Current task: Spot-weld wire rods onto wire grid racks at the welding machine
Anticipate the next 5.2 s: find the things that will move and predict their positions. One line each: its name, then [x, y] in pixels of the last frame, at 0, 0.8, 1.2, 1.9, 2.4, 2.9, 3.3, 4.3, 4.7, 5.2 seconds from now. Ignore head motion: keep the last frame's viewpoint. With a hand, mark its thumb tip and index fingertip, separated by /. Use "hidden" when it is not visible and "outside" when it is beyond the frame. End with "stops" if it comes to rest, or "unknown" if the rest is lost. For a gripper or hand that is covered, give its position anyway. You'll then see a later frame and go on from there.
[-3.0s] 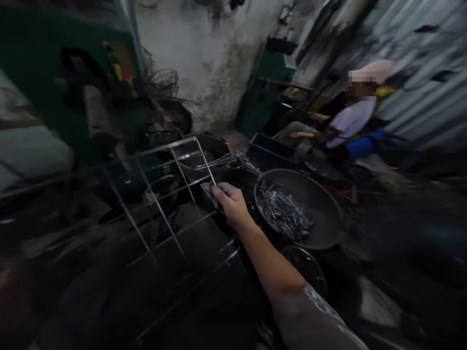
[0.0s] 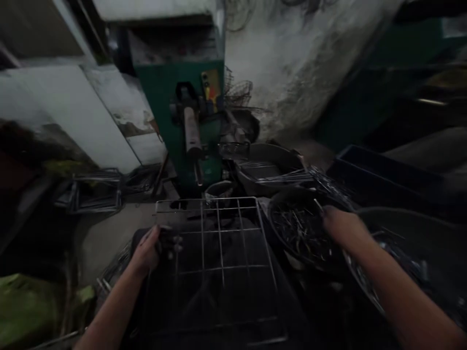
wire grid rack: [213, 258] [198, 265] [199, 264] [198, 266] [195, 264] [192, 255] [192, 248] [196, 242] [209, 244] [216, 236]
rectangular wire frame: [213, 264] [198, 271] [201, 270] [202, 269] [199, 268] [196, 258] [196, 251] [201, 245] [212, 247] [219, 238]
small bent wire loop: [319, 206] [213, 218] [211, 212] [206, 212] [202, 213] [195, 208] [192, 204] [191, 197] [206, 199] [214, 193]
left hand: [161, 223]/[168, 229] [157, 228]/[167, 231] [159, 228]/[170, 231] [156, 231]/[165, 234] [149, 234]/[160, 236] [142, 235]/[154, 237] [144, 228]/[153, 231] [149, 220]/[157, 224] [161, 217]/[168, 222] [173, 206]/[180, 212]
right hand: [315, 196]/[311, 209] [224, 217]/[225, 218] [224, 211]/[224, 211] [220, 214]/[222, 213] [215, 215]/[215, 219] [208, 208]/[208, 211] [204, 201]/[204, 204] [203, 194]/[204, 197] [217, 196]/[217, 200] [227, 192]/[227, 196]

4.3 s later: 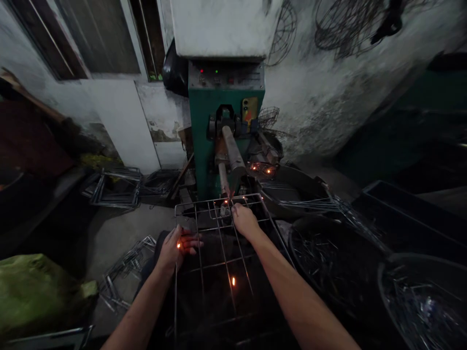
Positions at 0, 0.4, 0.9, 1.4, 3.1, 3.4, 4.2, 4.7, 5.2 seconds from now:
wire grid rack: [225, 256] [237, 260] [244, 253] [243, 251] [249, 270] [249, 272] [236, 266] stops
rectangular wire frame: [229, 260] [240, 264] [247, 257] [249, 255] [251, 275] [250, 277] [239, 270] stops
small bent wire loop: [220, 209] [233, 213] [241, 209] [242, 207] [248, 219] [247, 221] [239, 223] stops
small metal clip: hidden hidden hidden hidden hidden [375, 260] [238, 212] stops
left hand: [183, 225]/[189, 231] [194, 224]/[199, 230] [206, 215]/[211, 222] [207, 216]/[211, 222] [208, 227]/[209, 233] [206, 228]/[208, 234] [201, 228]/[204, 235] stops
right hand: [233, 208]/[232, 212] [246, 212]/[244, 216] [256, 210]/[254, 214] [256, 210]/[254, 213] [410, 311]/[406, 311] [381, 258]/[369, 257] [245, 216]/[243, 215] stops

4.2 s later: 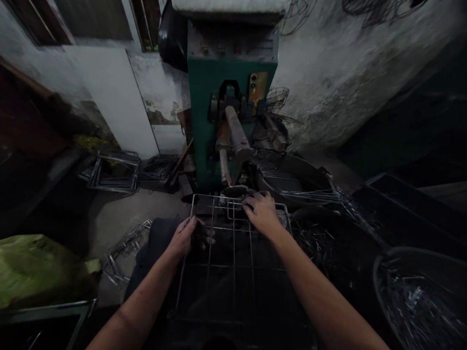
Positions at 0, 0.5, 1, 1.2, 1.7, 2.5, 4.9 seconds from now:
wire grid rack: [233, 255] [235, 255] [234, 254] [236, 251] [238, 240] [239, 236] [215, 254]
rectangular wire frame: [236, 259] [238, 258] [238, 258] [239, 255] [242, 244] [242, 240] [214, 259]
small bent wire loop: [238, 212] [239, 211] [239, 211] [240, 208] [241, 197] [240, 195] [225, 198]
small metal clip: [238, 201] [239, 201] [239, 200] [240, 197] [240, 187] [240, 187] [227, 190]
left hand: [198, 217]/[201, 223] [199, 218]/[202, 224] [199, 218]/[201, 223] [200, 216]/[202, 222] [202, 203]/[205, 210] [205, 198]/[206, 206] [188, 215]/[190, 220]
right hand: [245, 205]/[243, 204] [247, 205]/[244, 205] [247, 205]/[243, 203] [247, 203]/[242, 201] [247, 191]/[243, 191] [246, 188]/[243, 189] unknown

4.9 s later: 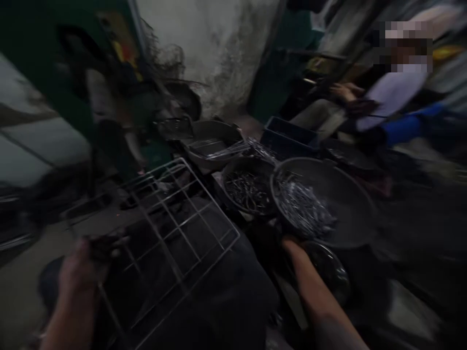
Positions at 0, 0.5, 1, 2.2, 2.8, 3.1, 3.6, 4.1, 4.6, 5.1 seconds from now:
wire grid rack: [153, 248] [164, 233] [168, 234] [166, 237] [161, 233] [159, 235] [154, 214] [155, 210] [157, 207] [145, 205]
rectangular wire frame: [153, 253] [167, 236] [169, 238] [169, 240] [164, 235] [161, 237] [157, 216] [158, 211] [159, 208] [148, 207]
small bent wire loop: [142, 189] [143, 189] [147, 191] [147, 192] [136, 186] [136, 190] [129, 171] [128, 166] [129, 166] [111, 164]
small metal clip: [139, 180] [139, 181] [143, 183] [143, 184] [131, 177] [131, 180] [124, 162] hidden hidden hidden
long wire rod: hidden hidden [258, 218] hidden [167, 227] [166, 230] [160, 212] [160, 208] [160, 206] [152, 202]
left hand: [93, 232]/[103, 235] [90, 230]/[101, 235] [93, 229]/[106, 233] [94, 227]/[107, 230] [75, 228]/[92, 231] [76, 228]/[92, 230] [75, 203]/[90, 208] [76, 200]/[92, 205] [80, 198]/[95, 203] [63, 200]/[80, 204]

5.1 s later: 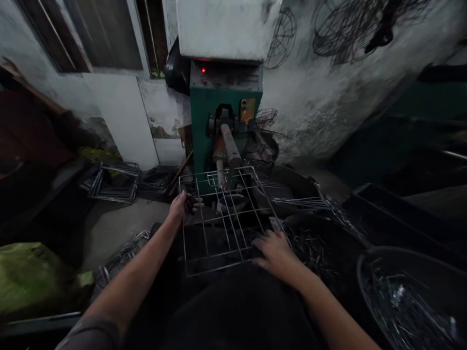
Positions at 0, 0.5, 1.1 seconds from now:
wire grid rack: [225, 216] [216, 189] [208, 179]
rectangular wire frame: [226, 218] [217, 191] [210, 181]
small bent wire loop: [218, 179] [207, 159] [200, 150]
long wire rod: [231, 216] [220, 186] [212, 175]
left hand: [187, 189]/[190, 195] [178, 172]/[182, 176] [171, 164]/[178, 166]
right hand: [254, 258]/[253, 247] [242, 214]/[242, 206] [233, 194]/[235, 188]

